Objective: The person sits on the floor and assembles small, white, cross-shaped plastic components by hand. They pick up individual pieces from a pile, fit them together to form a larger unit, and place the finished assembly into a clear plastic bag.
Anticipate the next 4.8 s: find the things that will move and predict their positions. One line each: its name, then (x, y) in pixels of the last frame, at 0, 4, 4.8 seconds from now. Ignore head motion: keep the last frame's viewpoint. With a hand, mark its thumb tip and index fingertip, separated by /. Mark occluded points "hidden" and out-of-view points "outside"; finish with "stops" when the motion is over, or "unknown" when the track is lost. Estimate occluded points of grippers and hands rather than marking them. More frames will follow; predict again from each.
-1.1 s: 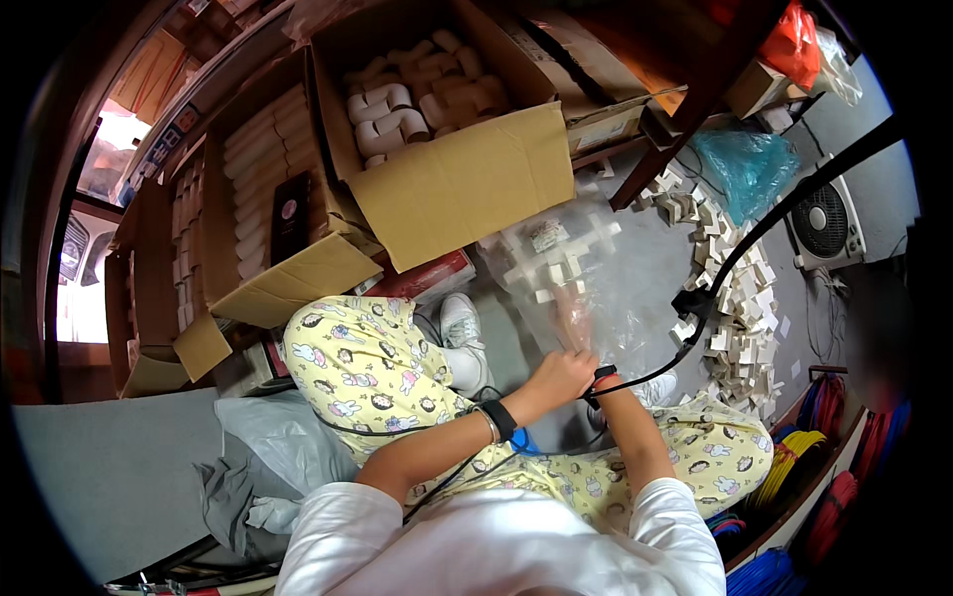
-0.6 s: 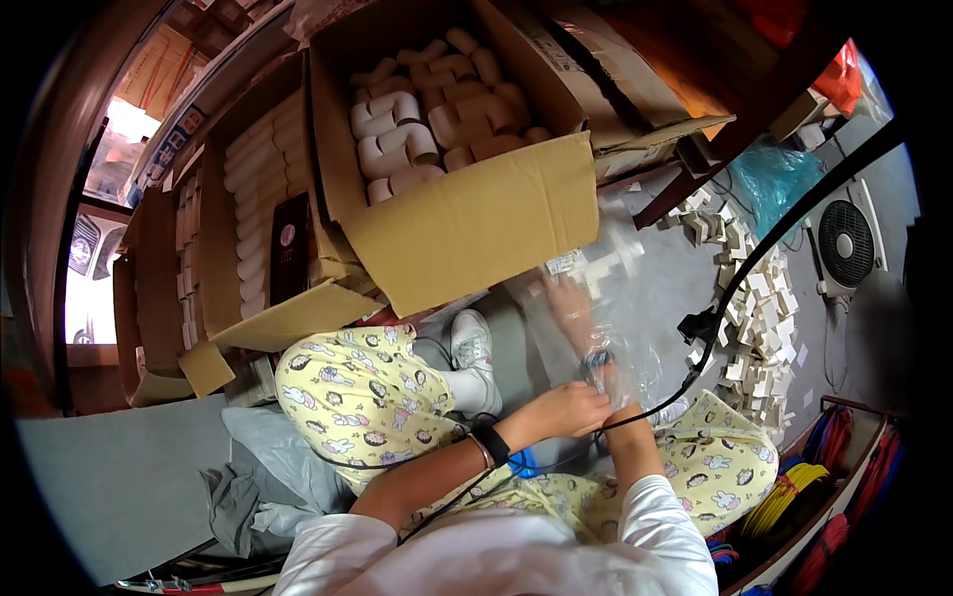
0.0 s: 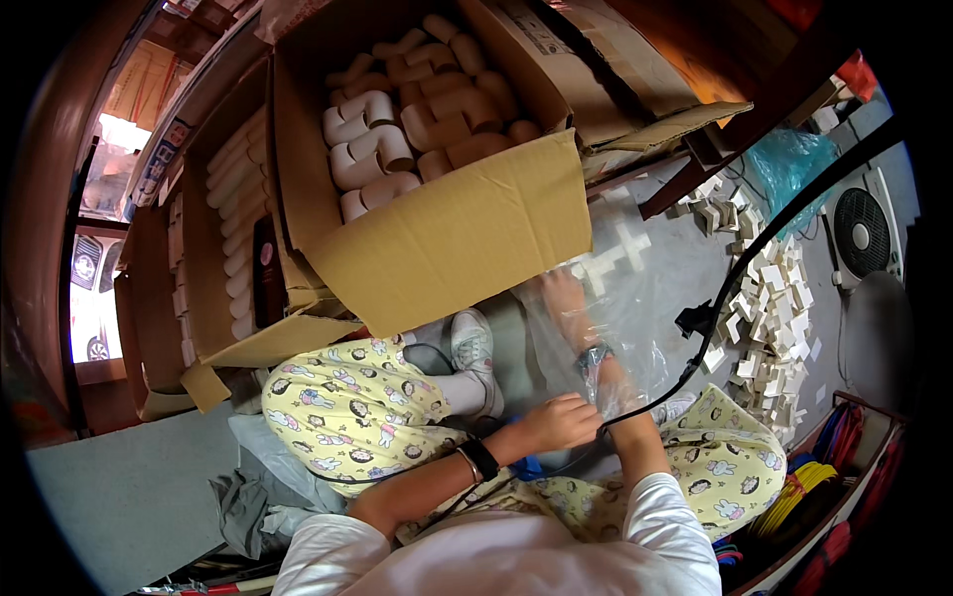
left hand: (594, 430)/(588, 424) (543, 302)/(530, 309) (565, 273)/(560, 231)
right hand: (538, 282)/(534, 265) (542, 294)/(548, 290) (598, 421)/(602, 405)

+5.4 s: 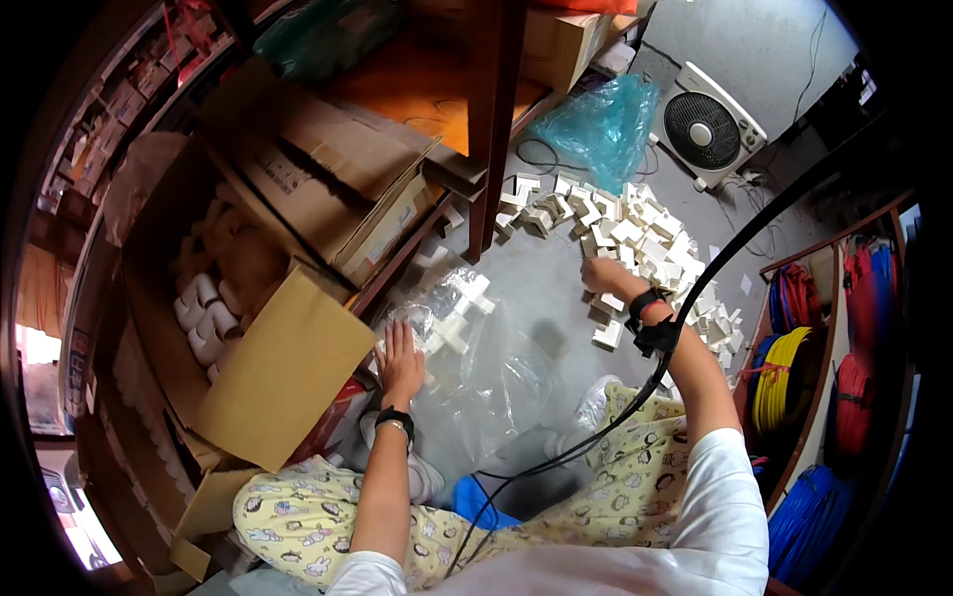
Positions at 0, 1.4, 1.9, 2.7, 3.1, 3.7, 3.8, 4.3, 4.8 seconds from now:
bunch of white plastic cross pieces: hidden (526, 260) (545, 289) (598, 299) (620, 323) (629, 326) (633, 326) (597, 325) (593, 331)
small white plastic fitting: hidden hidden hidden hidden hidden (592, 386) (577, 418) stops
left hand: (419, 354)/(404, 324) (425, 354)/(412, 331) (535, 333)/(486, 280) (608, 341)/(564, 279) (630, 359)/(595, 294) (631, 366)/(606, 299) (631, 364)/(604, 298) (563, 305)/(565, 314) (588, 319)/(575, 306)
right hand: (585, 278)/(590, 277) (542, 259)/(531, 245) (568, 311)/(536, 295) (611, 341)/(606, 323) (635, 341)/(623, 317) (656, 340)/(642, 312) (668, 332)/(656, 303) (640, 363)/(649, 312) (625, 373)/(633, 318)

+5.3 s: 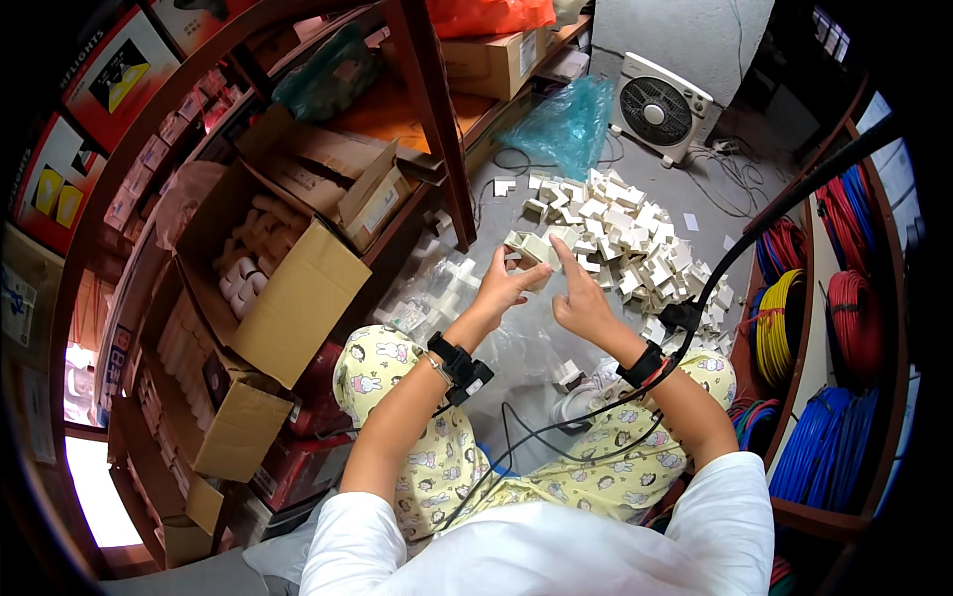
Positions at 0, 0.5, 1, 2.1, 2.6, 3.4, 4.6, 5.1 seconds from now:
bunch of white plastic cross pieces: (536, 252) (537, 258) (499, 228) (471, 217) (520, 228) (523, 232) (499, 257) (503, 237)
small white plastic fitting: hidden hidden hidden (591, 269) (556, 249) (544, 249) hidden hidden
small white plastic fitting: hidden hidden hidden hidden hidden hidden (588, 277) (574, 247)
left hand: (548, 265)/(522, 250) (547, 262)/(526, 258) (494, 228)/(487, 232) (472, 215)/(461, 222) (509, 232)/(501, 228) (522, 251)/(505, 231) (495, 254)/(486, 254) (497, 235)/(489, 242)
right hand: (566, 294)/(558, 237) (561, 300)/(553, 243) (593, 268)/(591, 243) (589, 288)/(606, 268) (557, 249)/(555, 240) (554, 257)/(550, 226) (585, 287)/(592, 282) (590, 243)/(573, 242)

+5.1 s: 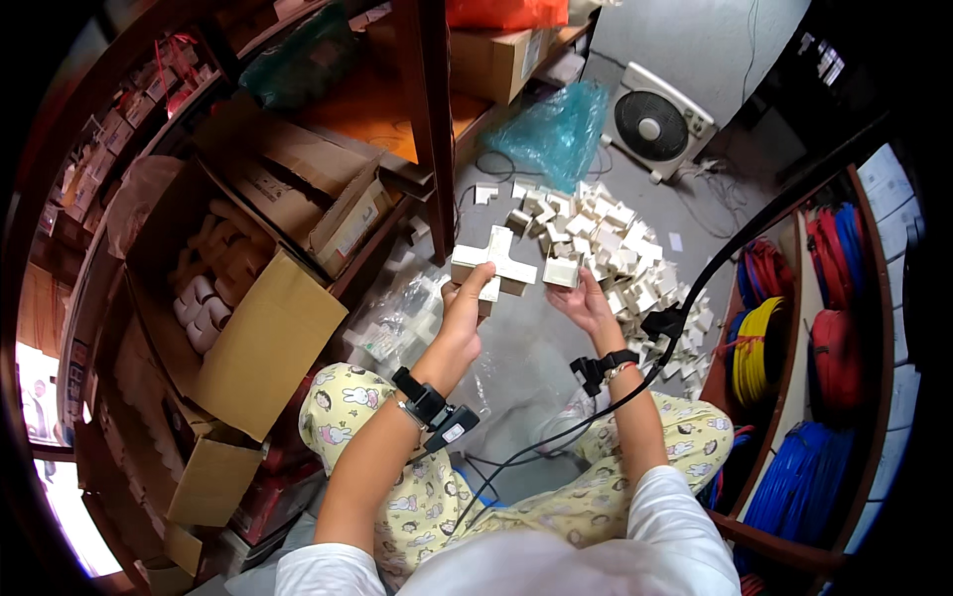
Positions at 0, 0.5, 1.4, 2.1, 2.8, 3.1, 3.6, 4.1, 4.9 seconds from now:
clear plastic bag: (447, 346) (447, 346) (447, 346) (447, 346) (447, 346) (447, 346) (447, 346) (424, 377) (408, 364)
bunch of white plastic cross pieces: (493, 267) (484, 257) (543, 299) (541, 298) (514, 297) (525, 311) (558, 384) (502, 439) (452, 364)
small white plastic fitting: (561, 273) (551, 302) (561, 318) hidden hidden hidden hidden hidden hidden
left hand: (488, 267)/(475, 269) (484, 259)/(450, 257) (535, 322)/(496, 272) (538, 322)/(497, 274) (526, 318)/(482, 279) (532, 350)/(494, 295) (492, 436)/(488, 405) (458, 423)/(456, 417) (465, 423)/(453, 414)
right hand: (580, 270)/(561, 266) (572, 316)/(576, 282) (561, 331)/(562, 303) (545, 327)/(579, 291) (526, 333)/(536, 296) (537, 330)/(545, 301) (568, 388)/(562, 366) (517, 441)/(505, 427) (460, 370)/(460, 351)

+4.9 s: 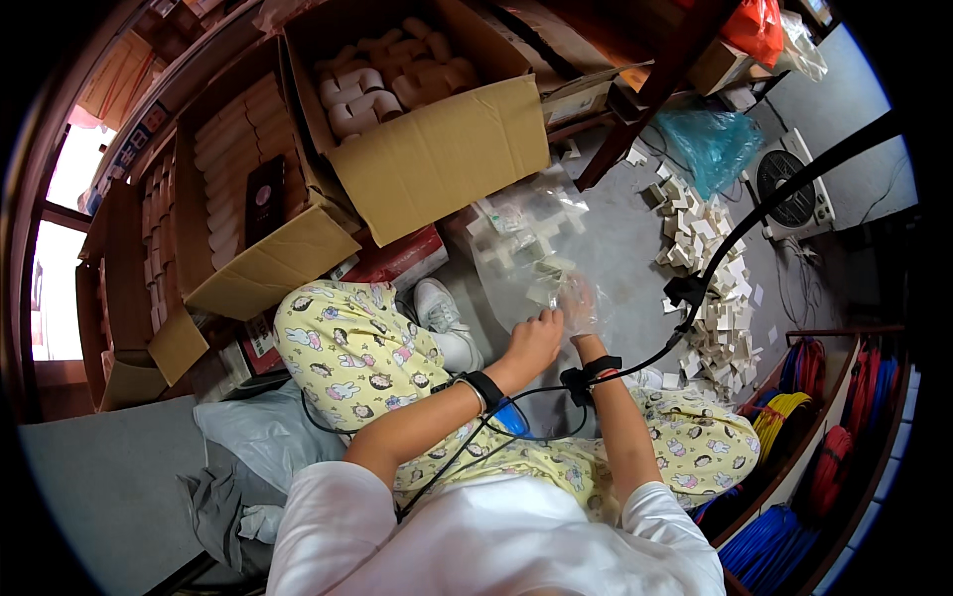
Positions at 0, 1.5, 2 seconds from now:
clear plastic bag: (536, 256) (563, 220) (566, 218)
bunch of white plastic cross pieces: (552, 283) (548, 246) (562, 217)
left hand: (555, 339)/(551, 325) (578, 320)/(582, 311) (581, 330)/(586, 320)
right hand: (557, 293)/(566, 276) (541, 281)/(535, 255) (549, 246)/(548, 217)

